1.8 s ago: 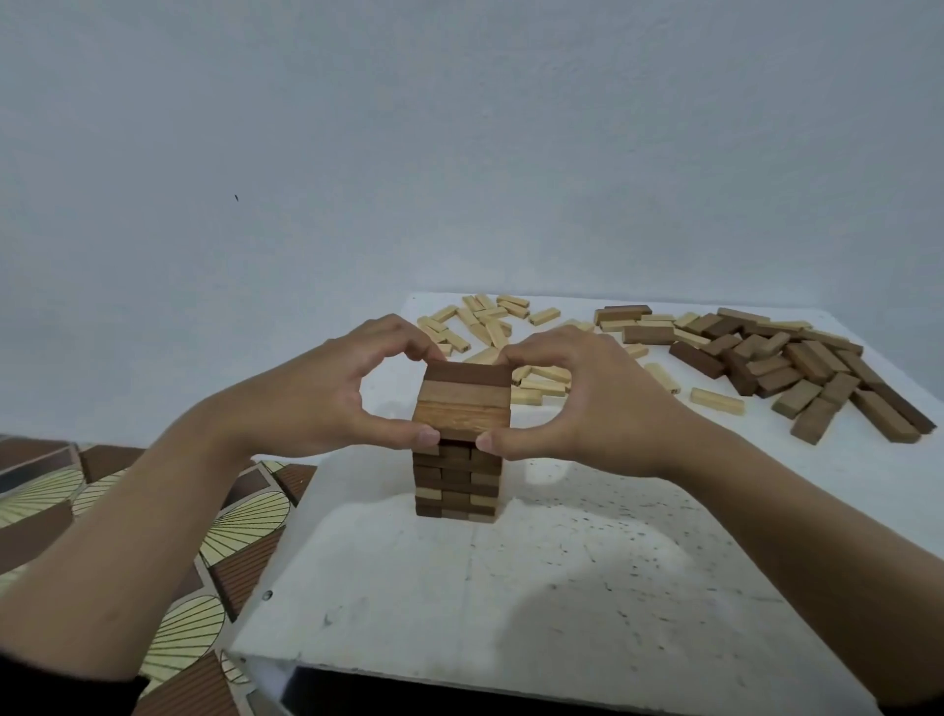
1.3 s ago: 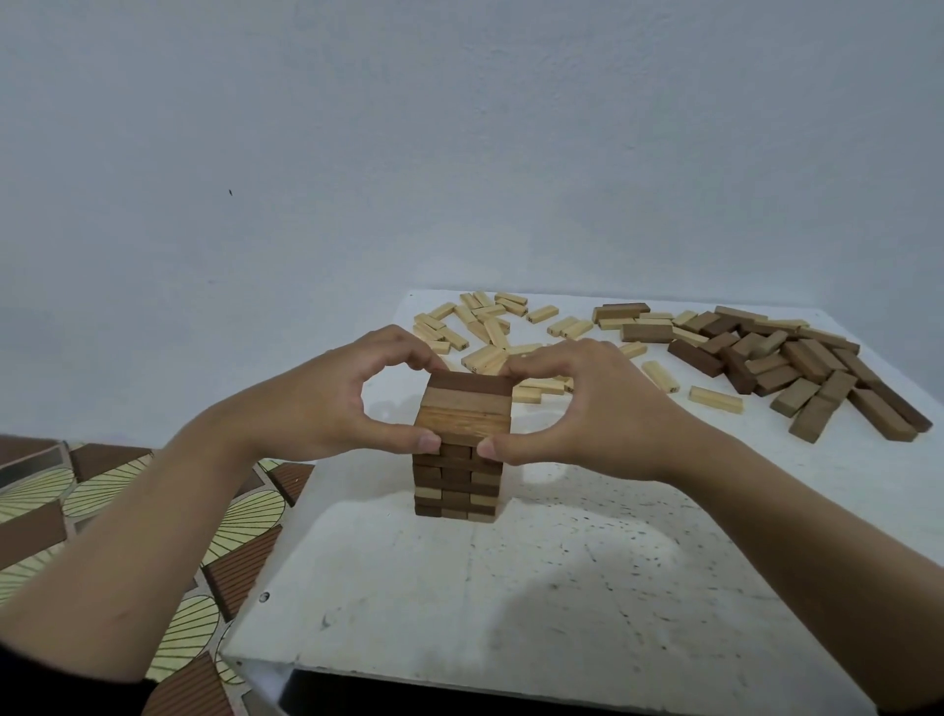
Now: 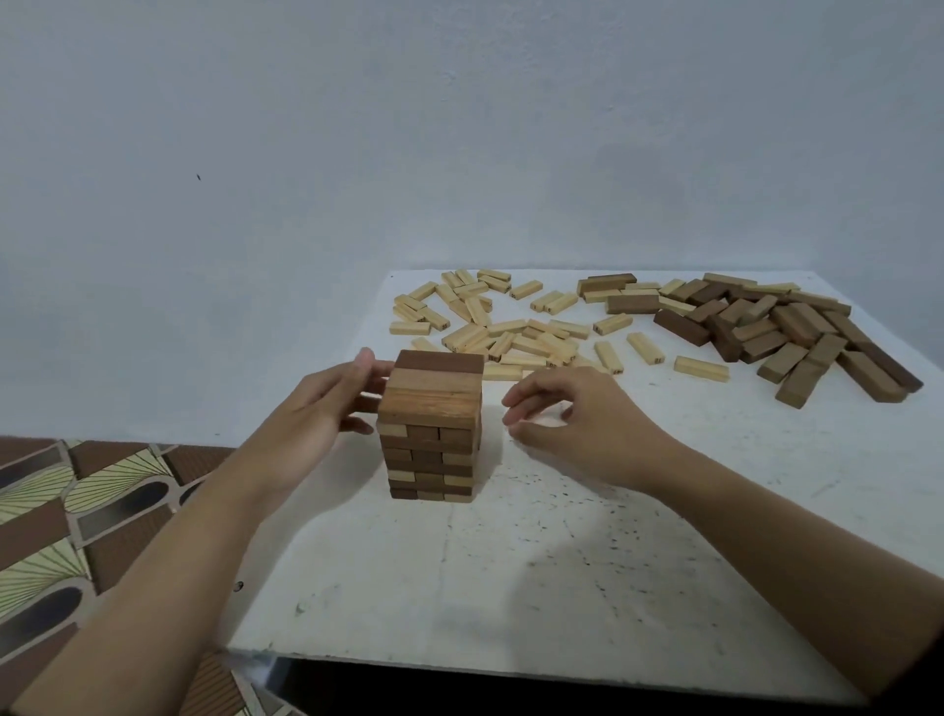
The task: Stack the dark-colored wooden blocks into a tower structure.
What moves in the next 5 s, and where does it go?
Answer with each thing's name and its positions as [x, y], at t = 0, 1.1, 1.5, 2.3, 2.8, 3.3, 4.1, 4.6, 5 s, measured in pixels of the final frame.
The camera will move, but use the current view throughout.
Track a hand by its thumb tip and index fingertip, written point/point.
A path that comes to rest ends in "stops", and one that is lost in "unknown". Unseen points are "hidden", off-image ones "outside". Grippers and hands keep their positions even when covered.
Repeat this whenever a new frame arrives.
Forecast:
medium brown wooden block: [633, 304] [633, 304] [633, 304] [633, 304] [633, 304] [633, 304] [652, 302] [630, 421] [638, 439]
dark reddish-brown wooden block: [724, 338] [724, 338] [724, 338] hidden hidden [742, 342] [741, 324] [696, 403] [690, 435]
left hand: [374, 346]/[413, 376] [383, 363]/[423, 385] [380, 357]/[421, 377] [656, 234]/[657, 232] [733, 368]/[731, 343] [653, 349]/[672, 351] [650, 304]/[645, 305] [662, 407]/[660, 399] [706, 444]/[665, 392]
right hand: [512, 427]/[504, 411] [483, 439]/[475, 414] [499, 416]/[486, 405] [668, 258]/[653, 278] [759, 341]/[740, 335] [736, 345]/[722, 340] [740, 340]/[725, 311] [702, 407]/[668, 374] [666, 387]/[666, 388]

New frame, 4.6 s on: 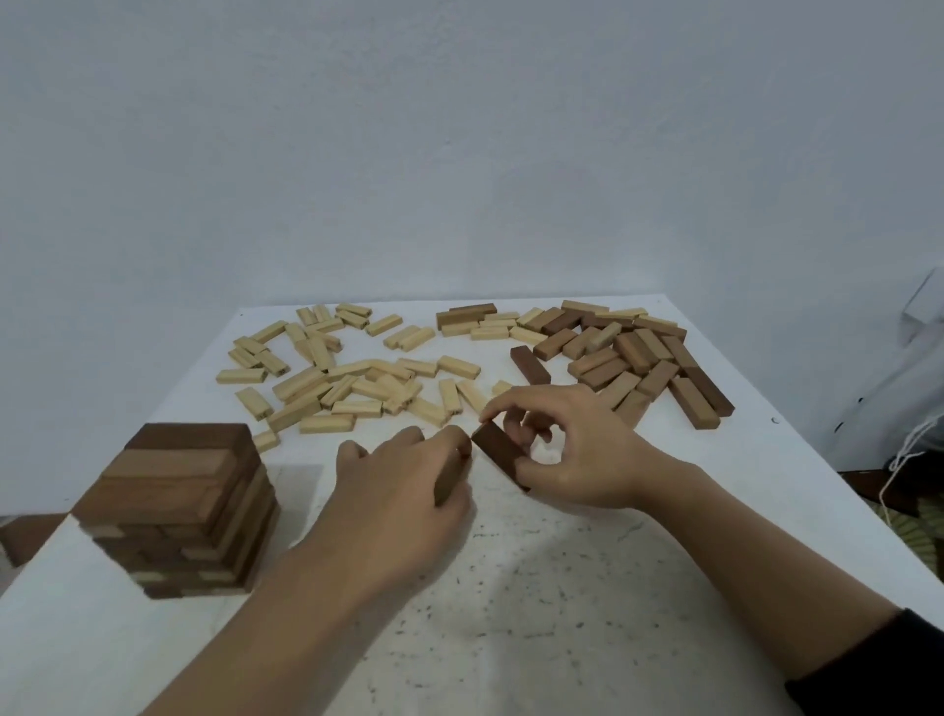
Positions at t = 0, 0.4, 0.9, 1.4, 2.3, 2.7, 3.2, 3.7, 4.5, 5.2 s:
medium brown wooden block: [450, 472] [447, 496] [446, 516] [465, 507] [439, 502] [442, 501] [441, 504] [440, 502] [443, 513] [446, 508]
dark reddish-brown wooden block: [501, 453] [489, 490] [485, 494] [497, 488] [471, 495] [468, 496] [467, 504] [466, 502] [470, 513] [474, 508]
dark brown wooden block: [529, 365] [529, 365] [529, 365] [542, 388] [500, 478] [498, 492] [495, 502] [493, 497] [498, 506] [504, 504]
left hand: [470, 459]/[473, 448] [498, 502]/[472, 443] [491, 508]/[498, 452] [516, 508]/[520, 459] [491, 524]/[468, 420] [482, 527]/[478, 437] [480, 544]/[475, 458] [471, 548]/[457, 457] [473, 556]/[461, 469] [481, 565]/[467, 472]
right hand: [515, 454]/[481, 421] [480, 434]/[488, 433] [534, 397]/[527, 397] [546, 400]/[537, 396] [505, 493]/[494, 469] [491, 520]/[474, 460] [481, 544]/[465, 463] [477, 545]/[468, 464] [481, 555]/[465, 477] [485, 559]/[468, 471]

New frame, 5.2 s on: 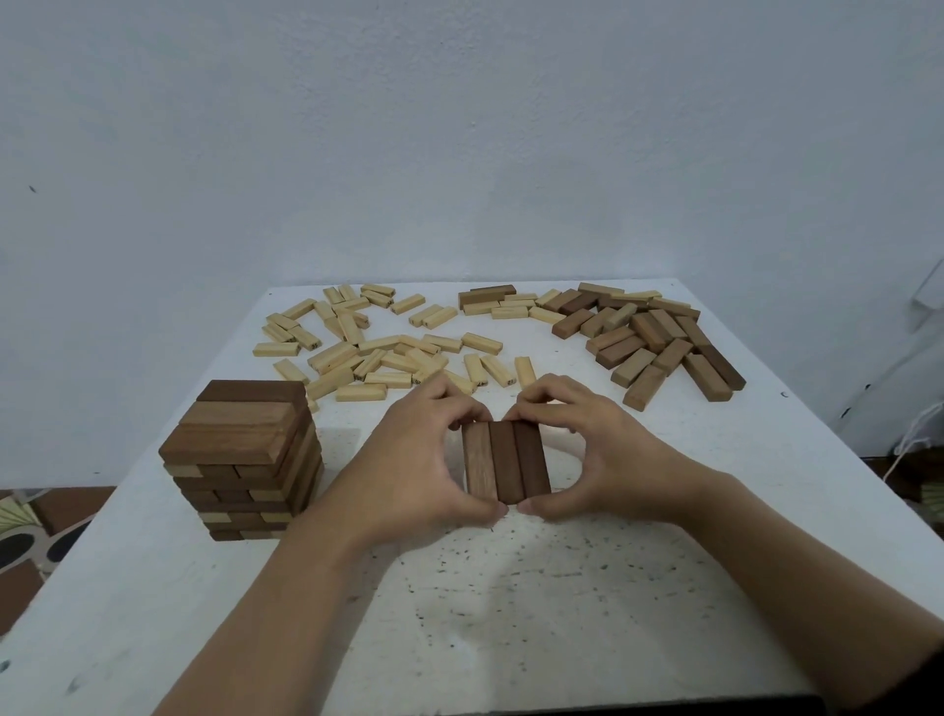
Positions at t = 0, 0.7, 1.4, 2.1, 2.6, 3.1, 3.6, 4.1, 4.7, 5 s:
medium brown wooden block: [479, 462] [372, 355] [192, 391] [195, 401] stops
dark reddish-brown wooden block: [506, 462] [414, 356] [226, 391] [228, 403] stops
dark brown wooden block: [533, 459] [451, 355] [259, 388] [261, 399] [260, 400] [258, 409] [262, 403] stops
left hand: [513, 511]/[500, 430] [406, 440]/[420, 317] [197, 441]/[241, 359] [188, 451]/[246, 368] [180, 453]/[248, 364] [172, 418]/[240, 357] [181, 425]/[243, 358] [206, 334]/[244, 330] [502, 390]/[517, 380] [557, 419]/[543, 375]
right hand: [516, 507]/[500, 430] [426, 422]/[414, 305] [220, 437]/[241, 383] [209, 455]/[244, 373] [205, 454]/[245, 360] [219, 385]/[262, 333] [230, 454]/[253, 344] [237, 381]/[263, 337] [525, 361]/[530, 373] [592, 358]/[594, 352]

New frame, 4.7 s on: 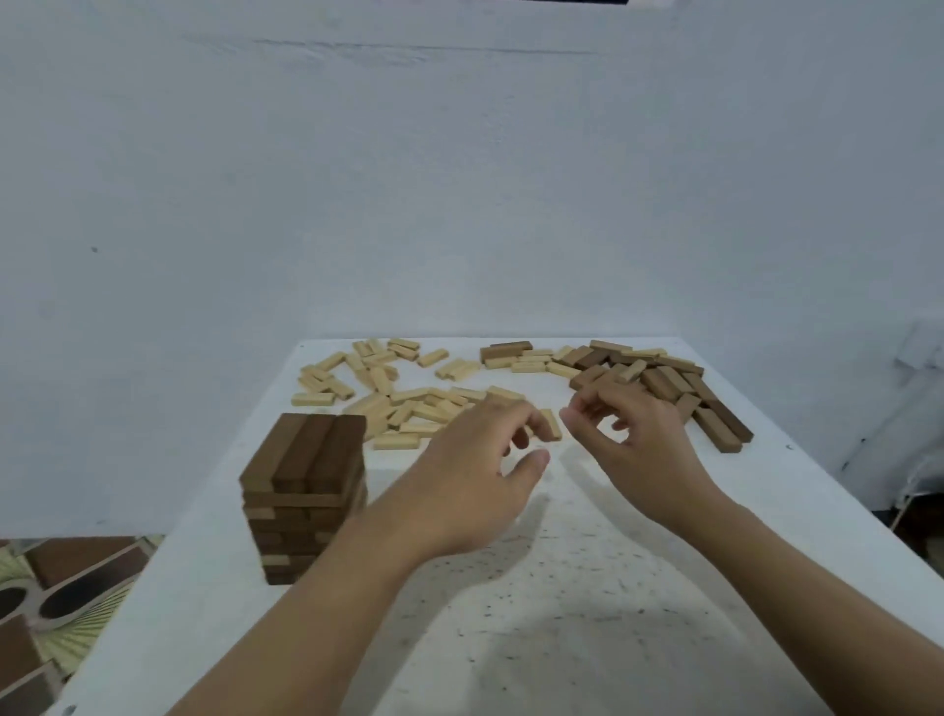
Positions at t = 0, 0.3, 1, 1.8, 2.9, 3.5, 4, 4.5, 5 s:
brown wooden block: [587, 375] [587, 375] [598, 375] [566, 452] [544, 473] [535, 474] [528, 469] [543, 458] [551, 462]
brown wooden block: hidden hidden [631, 419] [597, 448] [565, 469] [555, 472] [549, 468] [550, 472] [552, 477]
brown wooden block: hidden hidden hidden hidden [635, 418] [582, 464] [580, 466] [572, 483] [569, 492]
left hand: [553, 442]/[564, 433] [590, 470]/[572, 429] [588, 406]/[596, 370] [575, 455]/[565, 458] [569, 487]/[576, 457] [571, 492]/[558, 457] [578, 483]/[534, 439] [560, 502]/[545, 434] [564, 506]/[537, 431]
right hand: [564, 416]/[570, 427] [617, 413]/[617, 407] [622, 413]/[612, 421] [602, 452]/[594, 455] [628, 425]/[622, 435] [585, 482]/[570, 458] [588, 463]/[569, 439] [565, 498]/[548, 434] [563, 510]/[555, 459]

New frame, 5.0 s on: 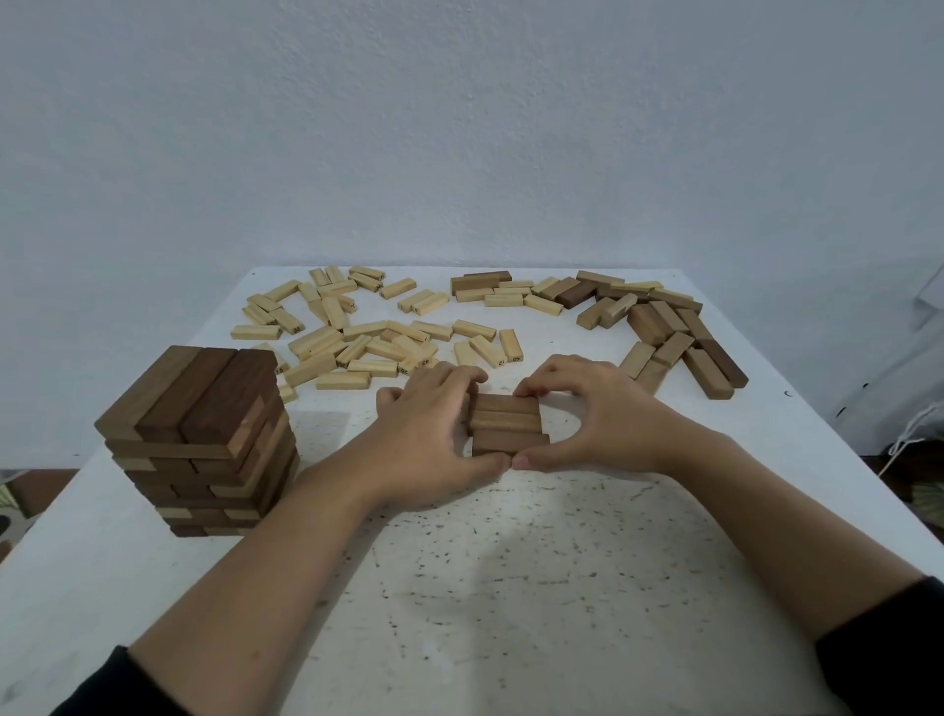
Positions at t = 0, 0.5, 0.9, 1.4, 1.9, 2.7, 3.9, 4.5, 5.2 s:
brown wooden block: [506, 404] [508, 397] [511, 396] [510, 395] [509, 397] [510, 396] [511, 396] [538, 319] [305, 222]
brown wooden block: [506, 421] [508, 413] [510, 413] [510, 412] [510, 413] [511, 413] [513, 414] [542, 338] [303, 254]
brown wooden block: [509, 441] [510, 434] [509, 432] [509, 432] [510, 434] [513, 434] [515, 437] [546, 365] [301, 298]
left hand: [516, 453]/[493, 369] [519, 440]/[489, 388] [506, 436]/[475, 379] [507, 434]/[481, 383] [512, 440]/[486, 393] [513, 448]/[497, 366] [512, 454]/[501, 378] [536, 380]/[522, 290] [232, 323]/[282, 168]
right hand: [514, 458]/[512, 401] [535, 432]/[546, 363] [541, 441]/[547, 388] [537, 441]/[542, 390] [538, 441]/[543, 388] [531, 454]/[530, 368] [535, 454]/[531, 373] [569, 387]/[572, 311] [352, 339]/[376, 214]

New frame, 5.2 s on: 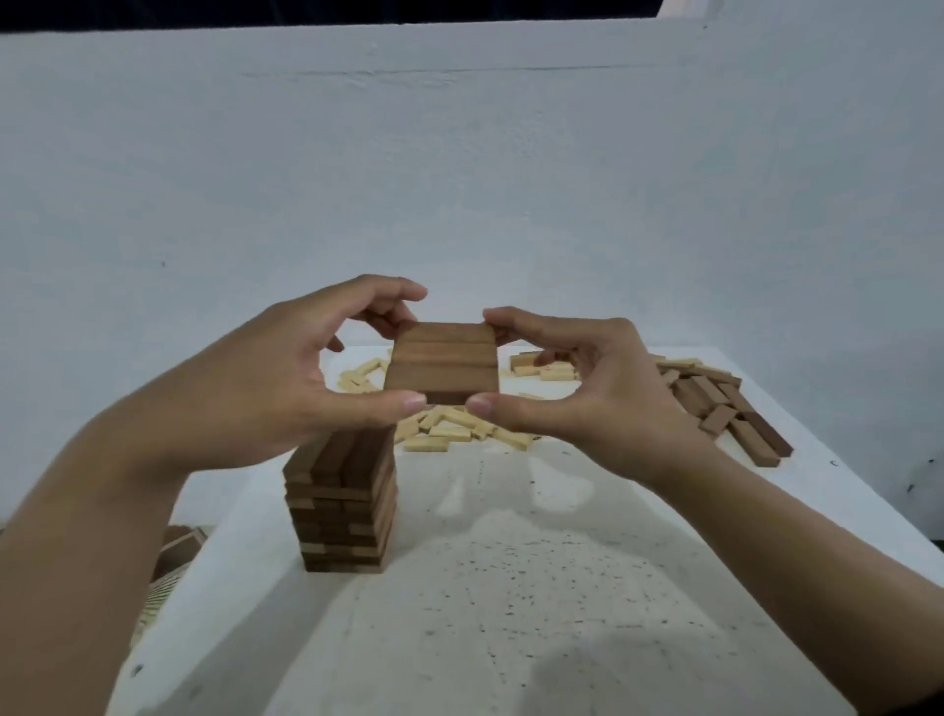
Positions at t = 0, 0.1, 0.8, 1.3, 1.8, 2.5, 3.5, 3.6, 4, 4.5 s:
brown wooden block: [445, 332] [407, 349] [345, 396] [343, 406] stops
brown wooden block: [444, 353] [402, 368] [337, 414] [333, 424] stops
brown wooden block: [441, 382] [398, 395] [332, 440] [329, 448] [327, 451] stops
left hand: [419, 401]/[432, 298] [376, 414]/[398, 317] [306, 455]/[342, 366] [303, 464]/[343, 372] [305, 474]/[338, 379] [291, 466]/[295, 394] [290, 459]/[298, 397] [287, 459]/[290, 393] [296, 382]/[311, 379] [579, 449]/[579, 423]
right hand: [479, 411]/[485, 323] [434, 425]/[444, 335] [346, 468]/[373, 377] [342, 484]/[370, 389] [342, 478]/[374, 391] [338, 452]/[373, 394] [349, 454]/[376, 398] [359, 454]/[387, 393] [415, 412]/[401, 414] [600, 416]/[602, 436]

